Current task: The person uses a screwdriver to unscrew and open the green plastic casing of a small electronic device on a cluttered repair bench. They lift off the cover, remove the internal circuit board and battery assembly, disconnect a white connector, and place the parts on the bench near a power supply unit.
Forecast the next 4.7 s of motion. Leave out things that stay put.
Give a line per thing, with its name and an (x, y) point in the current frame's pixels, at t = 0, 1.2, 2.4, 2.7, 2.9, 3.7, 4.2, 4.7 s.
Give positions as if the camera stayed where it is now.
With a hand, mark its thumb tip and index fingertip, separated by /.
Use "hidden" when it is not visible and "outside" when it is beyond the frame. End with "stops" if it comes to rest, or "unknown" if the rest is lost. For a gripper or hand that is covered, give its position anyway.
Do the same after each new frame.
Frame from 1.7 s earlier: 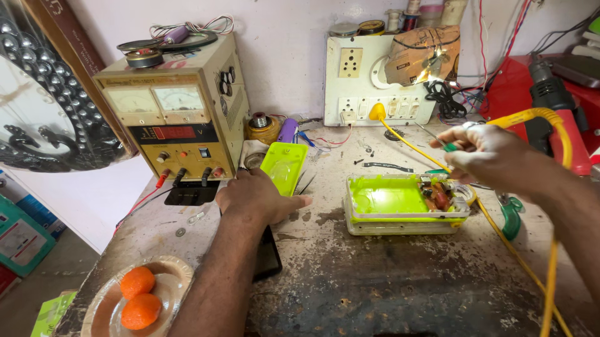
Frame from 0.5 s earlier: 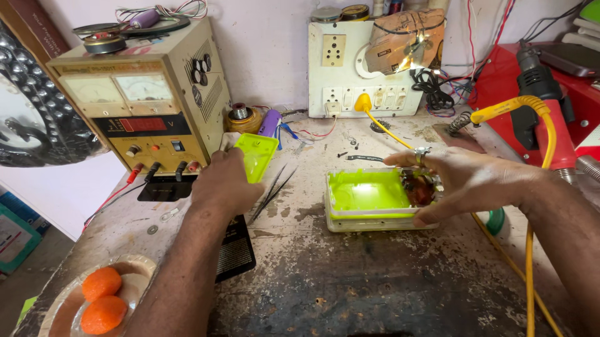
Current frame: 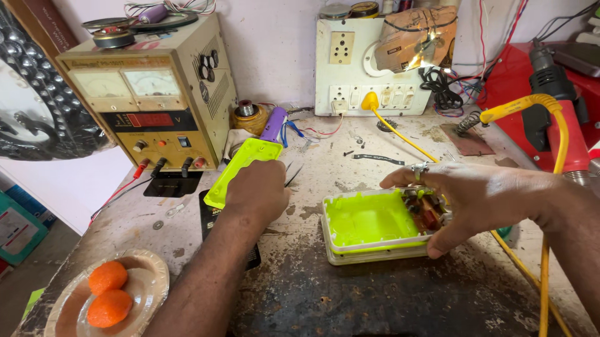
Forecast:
green plastic device casing: (380, 225) (360, 212) (348, 204) (344, 204) (338, 205) (334, 228) (373, 224) (371, 221)
white plastic frame: (382, 221) (365, 209) (352, 198) (349, 199) (343, 201) (338, 225) (378, 224) (384, 222)
small circuit board: (427, 210) (396, 209) (381, 198) (379, 196) (373, 196) (364, 189) stops
black metal tweezers: (290, 178) (277, 187) stops
left hand: (282, 191)/(278, 182) (365, 261)/(359, 175) (352, 175)/(339, 173) (348, 175)/(339, 173) (338, 177)/(334, 173) (312, 229)/(316, 194) (366, 287)/(366, 273) (361, 280)/(376, 265)
right hand: (441, 255)/(394, 182) (412, 180)/(411, 174) (398, 173)/(389, 167) (392, 194)/(386, 150) (390, 241)/(378, 202) (388, 211)/(389, 201) (397, 200)/(389, 185) (400, 190)/(387, 176)

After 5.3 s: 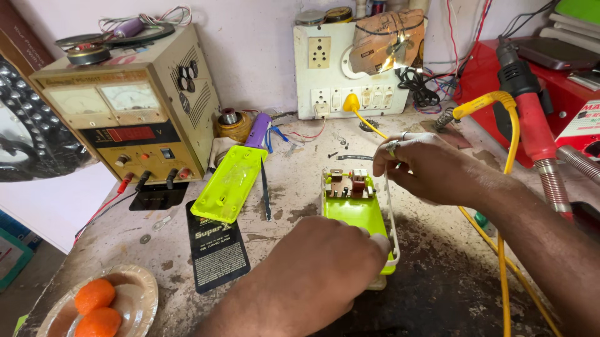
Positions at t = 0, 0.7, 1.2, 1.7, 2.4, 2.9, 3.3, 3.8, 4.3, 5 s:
green plastic device casing: (358, 217) (362, 232) (362, 219) (366, 231) (366, 231) (366, 231) (366, 231) (366, 231) (366, 231) (328, 240)
white plastic frame: (380, 217) (357, 229) (353, 256) (320, 132) (229, 178) (233, 178) (206, 113) (246, 163) (247, 162) (227, 178)
small circuit board: (348, 184) (353, 181) (348, 185) (345, 184) (345, 184) (345, 184) (345, 184) (345, 184) (345, 184) (362, 203)
left hand: (355, 279)/(366, 267) (332, 277)/(361, 241) (350, 271)/(357, 253) (267, 134)/(269, 139) (207, 176)/(204, 172) (204, 176)/(196, 177) (225, 146)/(207, 142) (259, 191)/(242, 180) (266, 170)/(238, 168) (316, 206)/(324, 193)
right hand: (388, 175)/(378, 170) (388, 263)/(376, 244) (382, 277)/(373, 265) (333, 205)/(332, 190) (379, 157)/(384, 136) (381, 163)/(385, 147) (380, 157)/(388, 140) (377, 172)/(382, 147) (379, 179)/(382, 157) (382, 181)/(382, 188)

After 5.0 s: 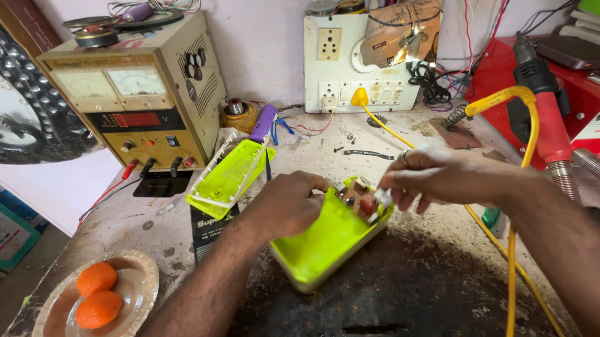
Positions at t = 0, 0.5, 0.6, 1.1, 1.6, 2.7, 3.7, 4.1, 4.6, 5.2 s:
green plastic device casing: (328, 236) (321, 234) (323, 232) (329, 231) (330, 226) (288, 221) stops
small circuit board: (364, 200) (366, 227) (367, 228) (365, 225) (370, 219) (382, 224) (408, 232) (376, 218) (371, 220) (376, 211)
left hand: (317, 201)/(326, 189) (322, 200)/(335, 193) (328, 200)/(339, 193) (343, 271)/(346, 190) (355, 258)/(358, 193) (357, 280)/(361, 172) (408, 295)/(411, 176) (379, 237)/(371, 188) (363, 240)/(364, 218) (387, 249)/(357, 196)
right hand: (385, 178)/(385, 186) (398, 239)/(373, 216) (394, 255)/(358, 230) (390, 251)/(371, 237) (398, 230)/(375, 222) (392, 202)/(369, 197) (408, 210)/(387, 206) (386, 192)/(359, 159) (391, 218)/(371, 193) (390, 200)/(369, 185)

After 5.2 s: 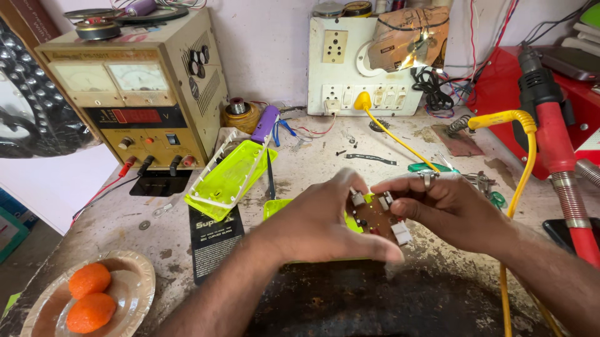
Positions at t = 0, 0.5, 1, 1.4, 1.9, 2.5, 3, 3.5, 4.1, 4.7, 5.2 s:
small circuit board: (381, 218) (387, 214) (389, 216) (389, 218) (384, 213) (386, 213) (387, 212) (387, 213) (384, 212) (403, 207) (401, 208)
left hand: (395, 259)/(363, 202) (415, 263)/(374, 198) (405, 245)/(377, 201) (405, 247)/(382, 209) (410, 245)/(378, 201) (404, 242)/(363, 171) (408, 240)/(370, 170) (402, 230)/(368, 197) (403, 235)/(372, 196) (376, 209)/(371, 148) (386, 224)/(378, 197)
right hand: (396, 207)/(374, 191) (401, 191)/(386, 186) (401, 192)/(395, 192) (401, 196)/(396, 200) (400, 201)/(387, 189) (395, 205)/(374, 184) (396, 191)/(379, 177) (394, 192)/(387, 194) (392, 200)/(386, 199) (409, 177)/(383, 182) (411, 194)/(379, 169)

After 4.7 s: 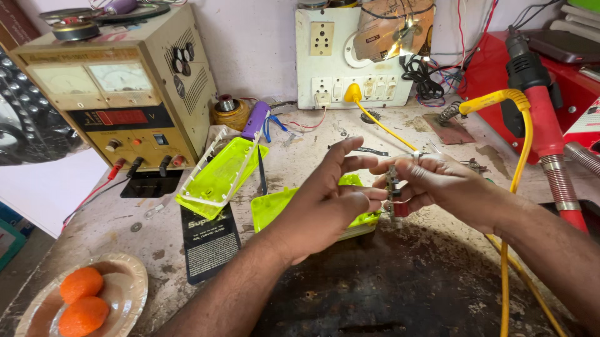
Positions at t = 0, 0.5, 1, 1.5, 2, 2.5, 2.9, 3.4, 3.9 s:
green plastic device casing: (305, 211) (305, 211) (305, 211) (305, 211) (305, 211) (285, 214) stops
small circuit board: (394, 197) (391, 197) (379, 196) (381, 189) (389, 201) (394, 198) (389, 194) (402, 213) (394, 207)
left hand: (366, 199)/(359, 139) (376, 214)/(368, 187) (367, 231)/(364, 171) (381, 222)/(350, 179) (380, 226)/(369, 167) (374, 227)/(369, 189) (377, 216)/(374, 200) (381, 223)/(386, 210) (364, 225)/(362, 174)
right hand: (399, 166)/(374, 172) (400, 183)/(369, 160) (398, 215)/(364, 156) (399, 216)/(372, 170) (406, 210)/(378, 175) (408, 215)/(375, 173) (406, 209)/(378, 158) (408, 208)/(386, 180) (403, 239)/(373, 177)

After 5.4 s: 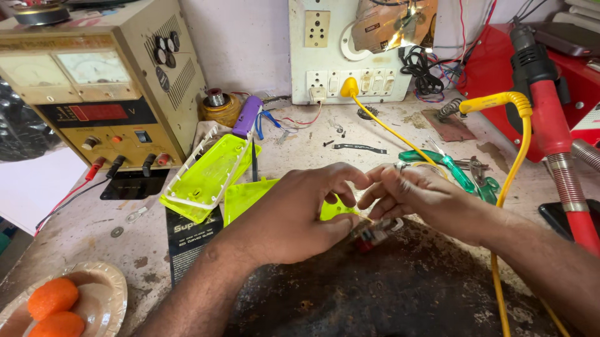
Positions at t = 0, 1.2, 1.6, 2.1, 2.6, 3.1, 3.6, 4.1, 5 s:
green plastic device casing: (281, 206) (286, 215) (286, 215) (286, 215) (286, 215) (286, 215) (269, 183) (283, 186) (314, 183)
small circuit board: (378, 231) (361, 204) (361, 199) (354, 185) (367, 187) (381, 215) (358, 200) (358, 219) (364, 230)
left hand: (357, 224)/(364, 185) (343, 185)/(353, 177) (339, 176)/(344, 163) (335, 170)/(328, 180) (352, 180)/(343, 174) (335, 226)/(340, 164) (316, 198)/(324, 124) (319, 197)/(343, 133) (332, 224)/(354, 162)
right hand: (390, 178)/(364, 192) (391, 190)/(366, 180) (386, 199)/(365, 154) (382, 202)/(364, 178) (380, 217)/(361, 159) (379, 242)/(371, 207) (381, 211)/(369, 193) (375, 235)/(362, 213) (374, 266)/(373, 222)

